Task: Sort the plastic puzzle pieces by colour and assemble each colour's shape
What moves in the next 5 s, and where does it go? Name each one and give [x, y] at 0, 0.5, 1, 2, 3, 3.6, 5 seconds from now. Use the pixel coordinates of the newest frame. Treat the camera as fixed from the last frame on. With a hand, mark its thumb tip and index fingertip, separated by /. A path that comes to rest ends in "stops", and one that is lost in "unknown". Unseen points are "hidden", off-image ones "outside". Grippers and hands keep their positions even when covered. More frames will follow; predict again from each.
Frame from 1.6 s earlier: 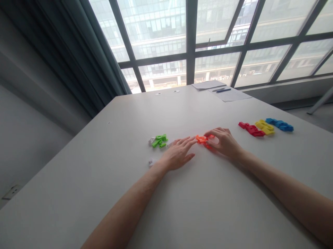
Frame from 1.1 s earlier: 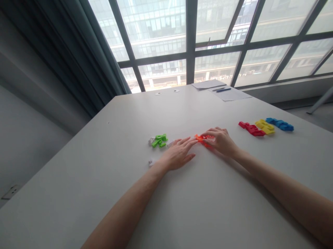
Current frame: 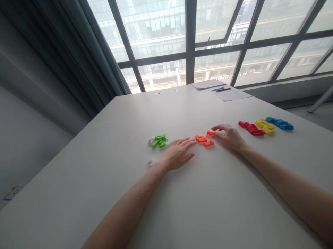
orange puzzle piece: [203, 140] [203, 140] [203, 140] [195, 153] [196, 154] [190, 146] [202, 140]
orange puzzle piece: [211, 134] [210, 134] [205, 140] [209, 143] [209, 148] hidden [210, 150]
orange puzzle piece: [209, 144] [209, 144] [208, 144] [211, 146] [210, 154] stops
left hand: [194, 154]/[198, 143] [194, 154]/[198, 144] [193, 150]/[195, 140] [195, 156]/[197, 150] [195, 157]/[198, 153] [193, 149]/[193, 147] [196, 154]/[199, 140]
right hand: [215, 132]/[212, 130] [212, 134]/[211, 133] [205, 138]/[205, 138] [209, 140]/[210, 144] [212, 147]/[212, 146] [199, 147]/[199, 143] [206, 141]/[204, 138]

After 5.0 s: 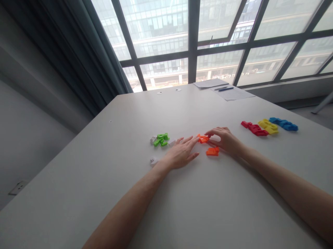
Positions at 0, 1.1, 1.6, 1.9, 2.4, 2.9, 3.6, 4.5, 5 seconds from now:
orange puzzle piece: [213, 149] [213, 149] [213, 149] [213, 149] [213, 150] [211, 142] [208, 143] stops
left hand: [198, 154]/[201, 139] [197, 153]/[201, 142] [197, 153]/[201, 144] [197, 153]/[201, 145] [196, 153]/[200, 148] [196, 153]/[200, 147] [196, 153]/[200, 146] [196, 154]/[201, 147] [197, 155]/[203, 147]
right hand: [208, 140]/[206, 138] [209, 138]/[206, 134] [207, 141]/[204, 137] [213, 136]/[212, 134] [217, 151]/[214, 150] [216, 144]/[214, 143] [212, 144]/[212, 143] stops

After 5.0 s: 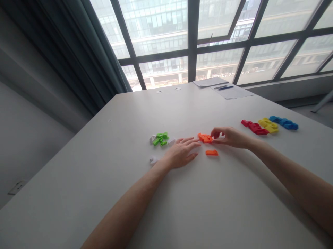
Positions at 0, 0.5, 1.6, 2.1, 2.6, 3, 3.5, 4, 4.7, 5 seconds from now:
orange puzzle piece: [212, 153] [212, 153] [212, 153] [210, 151] [209, 146] [209, 144] [208, 143] [207, 143] [210, 143] [212, 143]
right hand: [212, 142]/[213, 140] [211, 143]/[207, 135] [213, 142]/[212, 136] [211, 153]/[215, 150] [210, 148]/[215, 145] [210, 145]/[216, 144] [209, 146]/[204, 133] [207, 146]/[205, 136] [209, 146]/[205, 136] [211, 147]/[206, 135]

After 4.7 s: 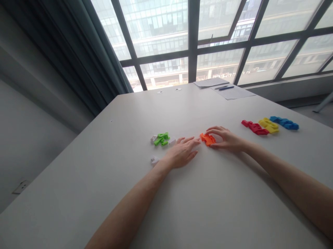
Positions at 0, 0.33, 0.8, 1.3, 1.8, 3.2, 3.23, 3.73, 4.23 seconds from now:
orange puzzle piece: [204, 137] [206, 137] [205, 138] [205, 138] [205, 138] [207, 139] [209, 140] [228, 145] [228, 146]
orange puzzle piece: [207, 139] [208, 139] [208, 139] [208, 139] [208, 139] [211, 141] [212, 142] [233, 148] [232, 148]
orange puzzle piece: [209, 141] [211, 141] [211, 141] [211, 141] [211, 141] [214, 143] [215, 143] [236, 150] [236, 151]
orange puzzle piece: [211, 143] [213, 143] [213, 143] [213, 143] [213, 143] [216, 145] [217, 146] [240, 152] [239, 153]
left hand: [196, 152]/[201, 145] [195, 150]/[200, 145] [190, 160]/[196, 153] [185, 166]/[189, 154] stops
right hand: [210, 146]/[206, 137] [212, 147]/[206, 135] [213, 155]/[208, 157] [209, 163]/[204, 166] [208, 163]/[203, 166] [215, 148]/[211, 140] [217, 149]/[213, 141] [237, 156]/[228, 143] [238, 157]/[229, 144]

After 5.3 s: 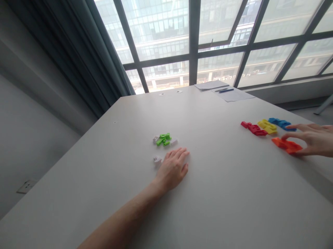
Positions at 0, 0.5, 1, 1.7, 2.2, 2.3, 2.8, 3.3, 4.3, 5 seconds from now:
orange puzzle piece: [278, 142] hidden hidden [297, 135] stops
orange puzzle piece: [284, 145] hidden hidden [303, 138] stops
orange puzzle piece: [290, 147] hidden hidden [310, 140] stops
orange puzzle piece: [295, 149] hidden hidden [315, 143] stops
green puzzle piece: [166, 143] [166, 143] [166, 143] [166, 143] [167, 145] [167, 145] [167, 145] [175, 146] [187, 157] [189, 160]
left hand: [186, 164]/[190, 154] [187, 164]/[191, 154] [186, 164]/[190, 154] [163, 148]/[165, 138] [166, 148]/[167, 144] [166, 148]/[167, 144] [168, 148]/[167, 145] [174, 148]/[174, 145] [186, 160]/[187, 155] [184, 158]/[185, 157]

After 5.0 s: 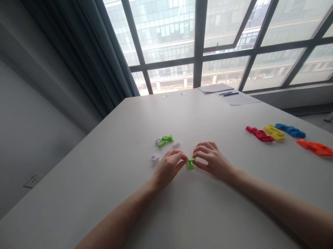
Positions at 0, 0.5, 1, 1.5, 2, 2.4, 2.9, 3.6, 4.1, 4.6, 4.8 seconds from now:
green puzzle piece: [191, 163] [204, 145] [202, 148] stops
green puzzle piece: [162, 143] [165, 144] [167, 146] [174, 147] [189, 161] [189, 162] [192, 159] stops
green puzzle piece: [165, 138] [165, 138] [165, 138] [165, 138] [165, 138] [165, 138] [165, 138] [170, 138] [181, 134] [192, 147] [192, 148]
left hand: [186, 161]/[187, 160] [169, 152]/[171, 143] [165, 151]/[169, 145] [172, 151]/[175, 146] [187, 165]/[192, 157] [187, 166]/[192, 157] [177, 155]/[182, 149] [170, 142]/[174, 137] [183, 139]/[183, 130] [190, 150]/[195, 143] [190, 150]/[195, 142]
right hand: [193, 162]/[193, 161] [207, 145]/[208, 145] [206, 145]/[206, 147] [203, 147]/[207, 148] [196, 161]/[194, 158] [195, 164]/[193, 161] [196, 160]/[196, 158] [203, 144]/[201, 146] [206, 140]/[203, 142] [203, 146]/[200, 145] [205, 146]/[202, 145]

